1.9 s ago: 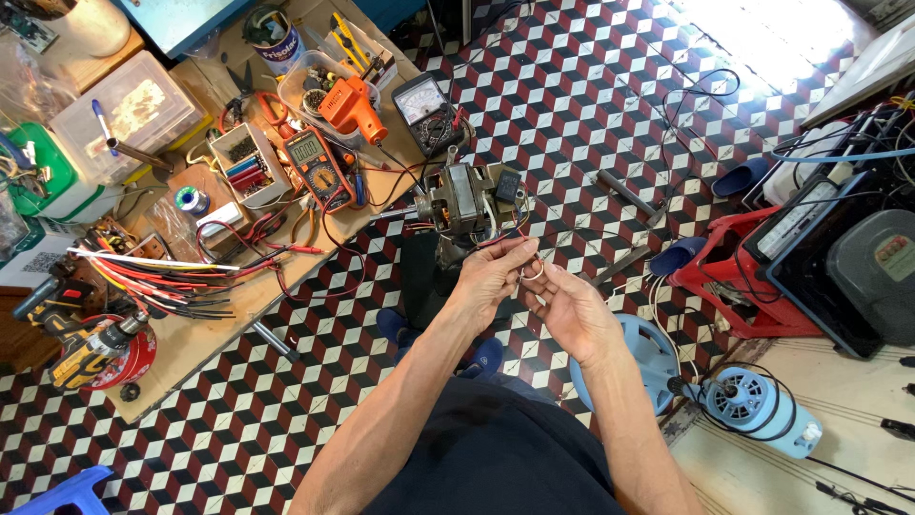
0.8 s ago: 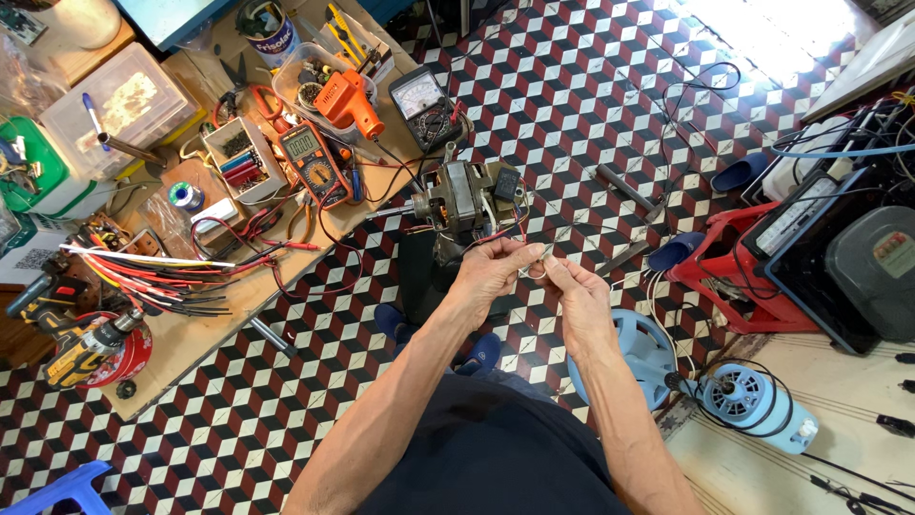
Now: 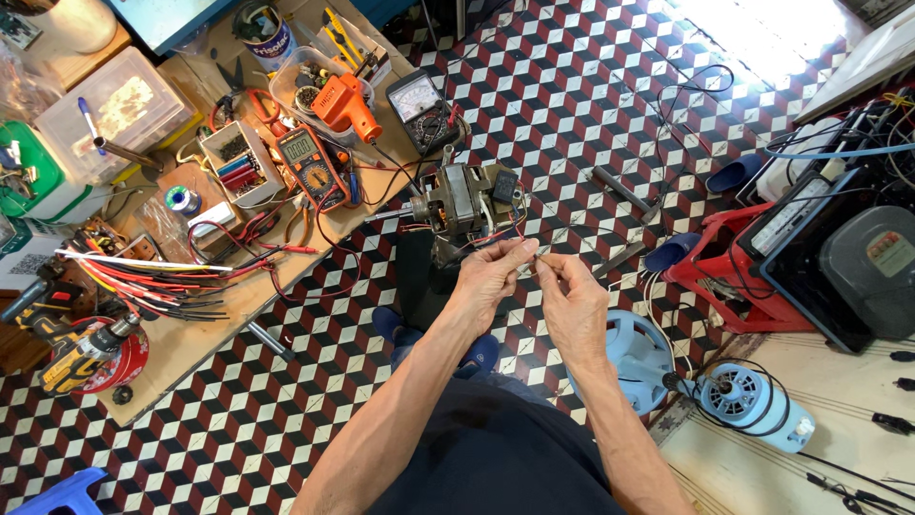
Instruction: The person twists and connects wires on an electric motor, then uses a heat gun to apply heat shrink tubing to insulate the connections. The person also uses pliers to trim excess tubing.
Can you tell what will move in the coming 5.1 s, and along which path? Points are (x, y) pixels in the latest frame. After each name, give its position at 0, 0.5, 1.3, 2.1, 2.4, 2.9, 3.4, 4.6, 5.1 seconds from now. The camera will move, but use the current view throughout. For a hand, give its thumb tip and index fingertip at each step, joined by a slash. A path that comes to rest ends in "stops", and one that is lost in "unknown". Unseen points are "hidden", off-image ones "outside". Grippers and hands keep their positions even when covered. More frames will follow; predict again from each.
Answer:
left hand: (531, 245)/(527, 248) (523, 243)/(534, 239) (519, 241)/(527, 236) (525, 242)/(525, 244) (530, 243)/(532, 249) (533, 242)/(536, 248) (522, 232)/(530, 242) (517, 228)/(530, 230) (524, 247)/(526, 249)
right hand: (540, 266)/(541, 259) (537, 265)/(539, 262) (539, 260)/(539, 256) (537, 261)/(539, 255) (542, 264)/(544, 257) (536, 264)/(545, 251) (538, 258)/(544, 257) (534, 269)/(519, 264) (533, 267)/(522, 261)

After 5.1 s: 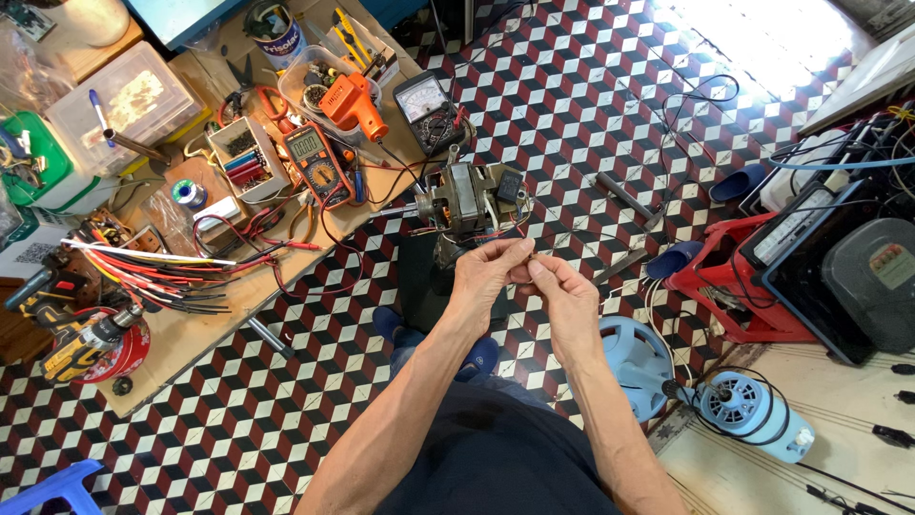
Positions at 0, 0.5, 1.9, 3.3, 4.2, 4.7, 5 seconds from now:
thin motor lead wires: (528, 249) (529, 250) (522, 240) (523, 237) (519, 232) (513, 228) (512, 226)
right hand: (534, 266)/(523, 260) (541, 263)/(532, 259) (536, 227)/(527, 228) (534, 226)/(522, 229) (531, 223)/(523, 225) (526, 216)/(518, 221) (524, 214)/(519, 217)

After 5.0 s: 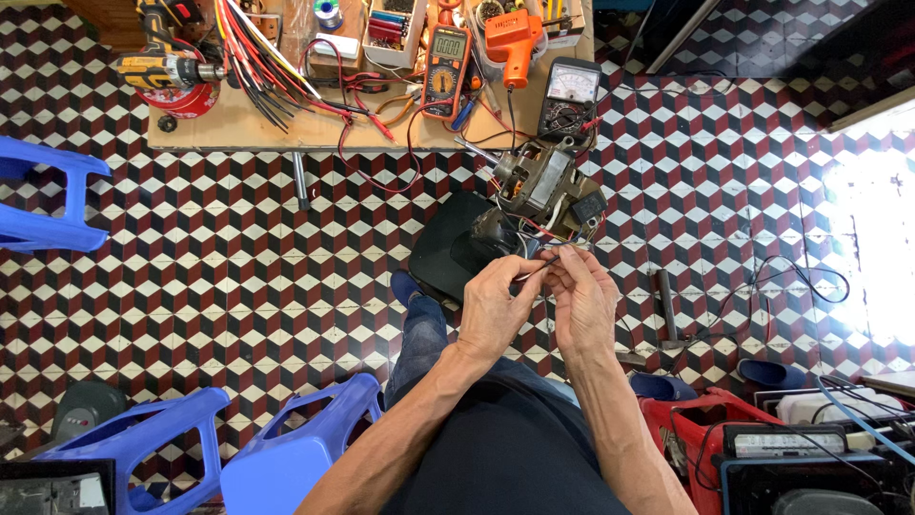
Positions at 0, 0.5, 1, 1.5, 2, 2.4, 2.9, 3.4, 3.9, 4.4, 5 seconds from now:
left hand: (544, 273)/(540, 267) (554, 266)/(545, 259) (551, 271)/(545, 266) (551, 257)/(562, 273) (555, 256)/(552, 270) (556, 266)/(556, 284) (546, 254)/(555, 273) (546, 288)/(550, 282) (557, 285)/(546, 285) (537, 287)/(541, 276) (532, 281)/(538, 268)
right hand: (567, 249)/(561, 248) (564, 253)/(558, 248) (565, 252)/(557, 251) (565, 257)/(558, 255) (568, 246)/(561, 247) (575, 246)/(566, 248) (567, 260)/(555, 254) (570, 261)/(563, 260) (573, 250)/(567, 248) (573, 245)/(568, 247) (552, 264)/(552, 266)

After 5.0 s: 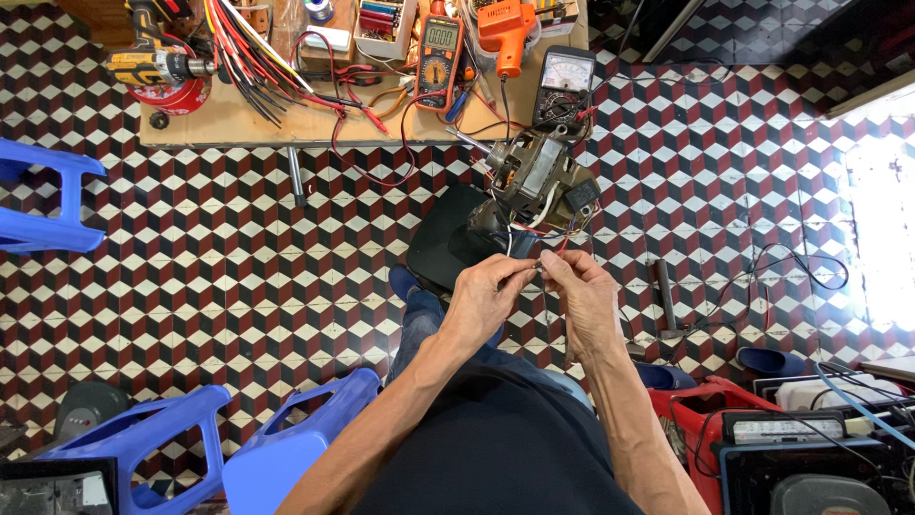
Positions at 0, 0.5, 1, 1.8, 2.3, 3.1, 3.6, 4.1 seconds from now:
left hand: (529, 275)/(535, 262) (537, 271)/(536, 258) (526, 271)/(529, 263) (558, 263)/(553, 271) (552, 257)/(556, 269) (545, 254)/(554, 268) (544, 258)/(551, 268) (549, 274)/(553, 273)
right hand: (549, 258)/(549, 261) (550, 254)/(547, 260) (565, 245)/(557, 249) (564, 250)/(551, 250) (567, 242)/(556, 248) (571, 243)/(558, 246) (564, 243)/(552, 248) (562, 239)/(554, 245)

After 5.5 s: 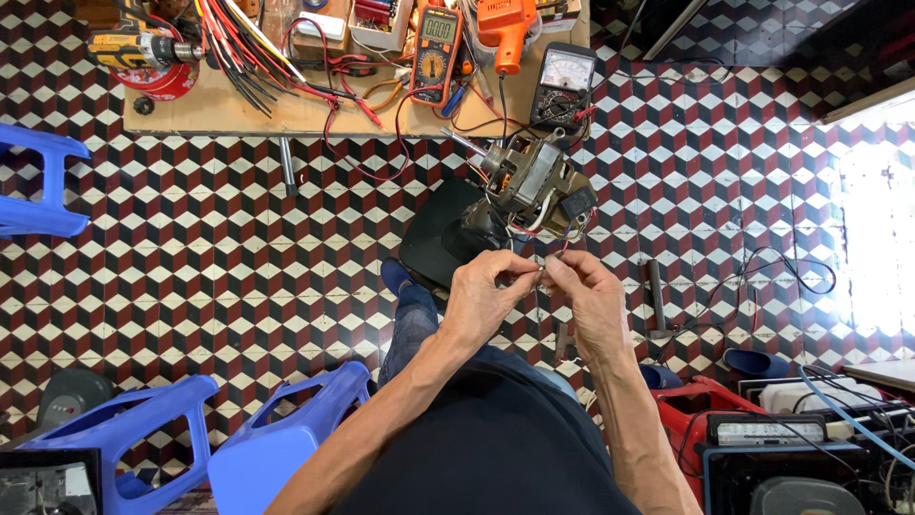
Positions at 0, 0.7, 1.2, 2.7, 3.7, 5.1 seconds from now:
right hand: (555, 261)/(547, 260) (557, 266)/(555, 254) (557, 265)/(552, 263) (566, 256)/(565, 249) (564, 249)/(560, 244) (562, 243)/(557, 242)

